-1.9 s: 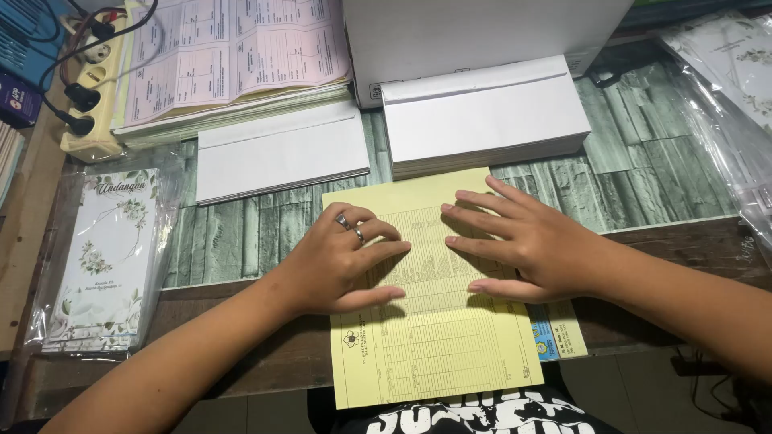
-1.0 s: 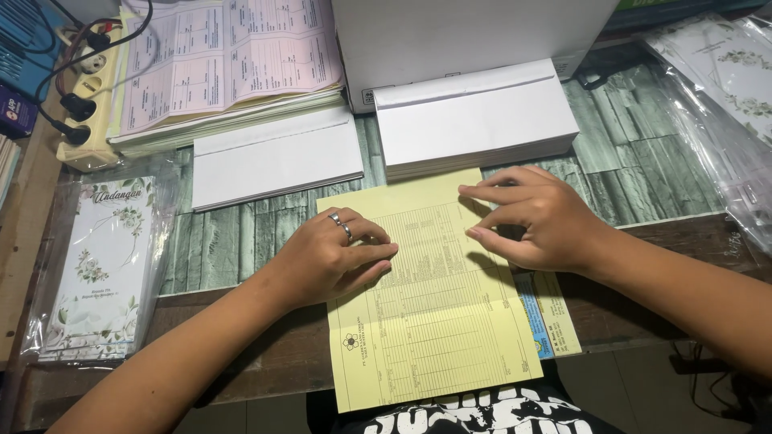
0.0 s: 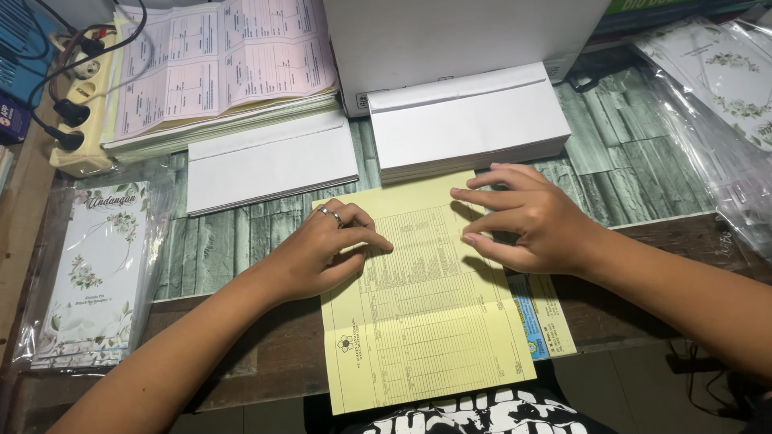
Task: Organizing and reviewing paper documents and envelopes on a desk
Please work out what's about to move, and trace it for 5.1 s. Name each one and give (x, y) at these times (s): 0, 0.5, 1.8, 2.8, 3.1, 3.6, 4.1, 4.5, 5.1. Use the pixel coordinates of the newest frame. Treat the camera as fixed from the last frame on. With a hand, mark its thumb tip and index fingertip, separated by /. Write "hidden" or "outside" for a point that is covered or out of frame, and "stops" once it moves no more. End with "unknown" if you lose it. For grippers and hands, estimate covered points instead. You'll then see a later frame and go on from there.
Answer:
left hand: (363, 253)/(386, 246) (352, 257)/(386, 245) (356, 254)/(382, 244) (354, 252)/(381, 245) (366, 263)/(388, 243) (408, 357)/(436, 261) stops
right hand: (464, 239)/(464, 233) (462, 248)/(458, 238) (453, 284)/(436, 249) (458, 311)/(423, 244) (460, 313)/(420, 244) (457, 310)/(423, 236) stops

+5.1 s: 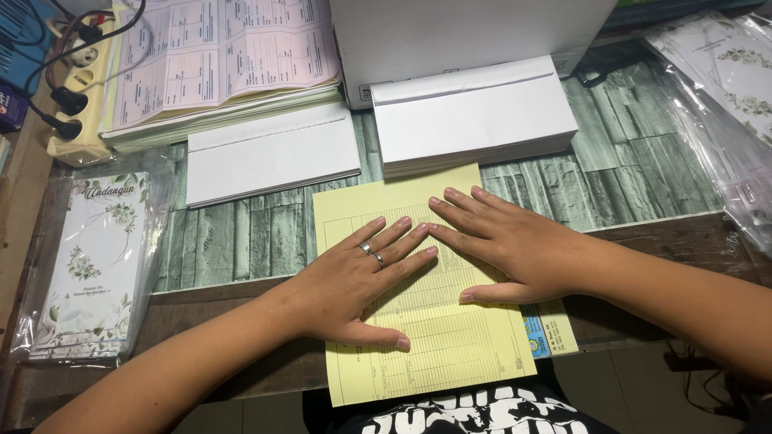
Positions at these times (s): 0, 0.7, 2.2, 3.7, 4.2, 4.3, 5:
left hand: (410, 351)/(438, 250) (410, 350)/(438, 250) (411, 348)/(437, 251) (393, 292)/(406, 226) (395, 294)/(407, 226) stops
right hand: (459, 302)/(426, 229) (459, 302)/(426, 230) (459, 302)/(425, 230) (462, 289)/(449, 210) (464, 301)/(428, 228) (464, 296)/(433, 221) (464, 287)/(435, 214)

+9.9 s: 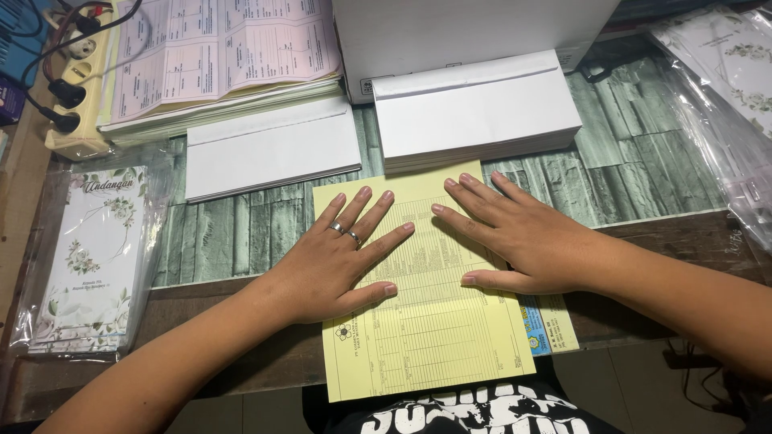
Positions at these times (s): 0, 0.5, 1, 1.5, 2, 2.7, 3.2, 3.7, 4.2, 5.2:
yellow printed form sheet: (417, 275) (417, 275) (411, 278) (410, 279) (410, 279) (418, 275) (419, 277) (409, 268) (407, 277) (402, 288)
left hand: (394, 291)/(412, 226) (388, 281)/(408, 239) (403, 295)/(423, 235) (400, 293)/(422, 234) (401, 297)/(419, 234) (400, 305)/(420, 238) (397, 304)/(408, 223) (391, 288)/(385, 227) (393, 309)/(396, 260) (405, 311)/(396, 262)
right hand: (464, 283)/(434, 208) (476, 258)/(450, 234) (468, 275)/(438, 238) (464, 267)/(441, 244) (465, 279)/(437, 250) (466, 251)/(454, 230) (514, 393)/(416, 287) (488, 306)/(461, 286) (474, 228)/(470, 219) (453, 279)/(428, 235)

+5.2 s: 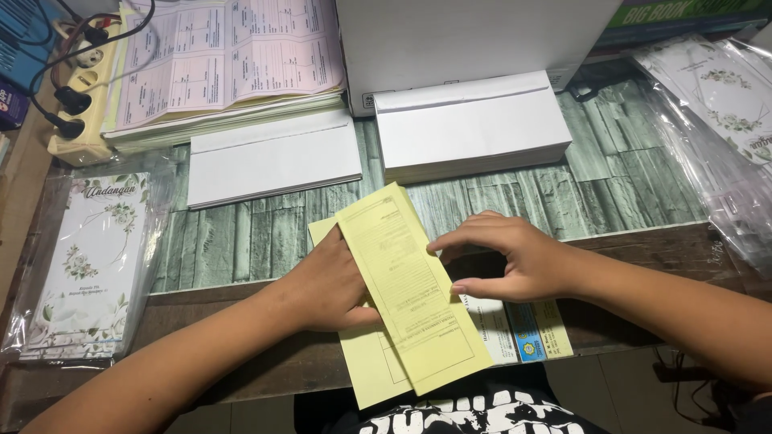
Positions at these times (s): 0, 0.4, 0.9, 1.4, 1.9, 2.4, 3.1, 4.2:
yellow printed form sheet: (402, 295) (396, 290) (404, 286) (415, 269) (386, 270) (384, 275) (393, 287) (392, 283)
left hand: (404, 318)/(395, 271) (401, 299)/(418, 255) (410, 298)/(386, 246) (395, 304)/(398, 249) (384, 284)/(398, 215) (370, 309)/(422, 253) (404, 335)/(431, 263) (423, 361)/(455, 282)
right hand: (451, 286)/(428, 243) (482, 363)/(421, 250) (454, 288)/(440, 221) (483, 222)/(483, 207) (493, 240)/(478, 241) (483, 221)/(473, 213) (458, 288)/(431, 218) (458, 249)/(432, 207)

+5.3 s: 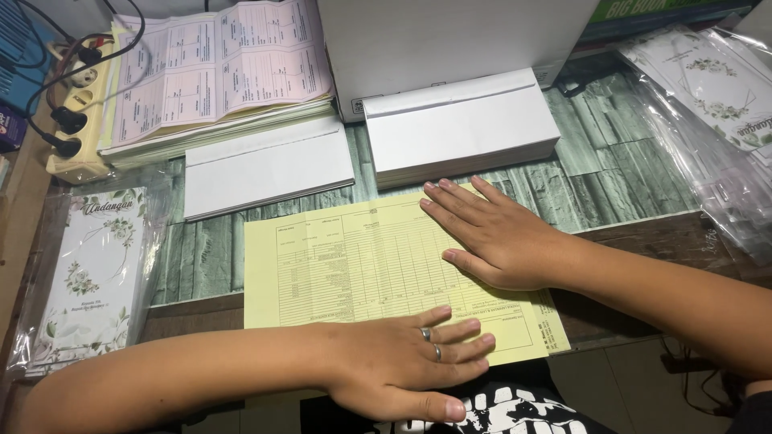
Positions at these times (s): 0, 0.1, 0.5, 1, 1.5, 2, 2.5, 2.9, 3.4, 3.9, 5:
yellow printed form sheet: (392, 291) (392, 290) (391, 293) (390, 290) (391, 290) (388, 289) (390, 290) (391, 291) (391, 273) (392, 274) (392, 267)
left hand: (459, 409)/(492, 370) (464, 385)/(506, 383) (442, 275)/(447, 228) (445, 294)/(442, 207) (444, 283)/(442, 203) (438, 281)/(443, 207) (435, 316)/(448, 244) (361, 297)/(378, 243) (331, 295)/(334, 237) (329, 293)/(336, 236) (369, 281)/(370, 212)
right hand: (444, 256)/(422, 202) (445, 256)/(422, 202) (448, 301)/(428, 204) (451, 312)/(440, 196) (468, 361)/(420, 219) (475, 389)/(411, 243) (462, 348)/(426, 213) (464, 343)/(423, 216) (456, 325)/(423, 215) (454, 322)/(407, 229) (443, 302)/(405, 232)

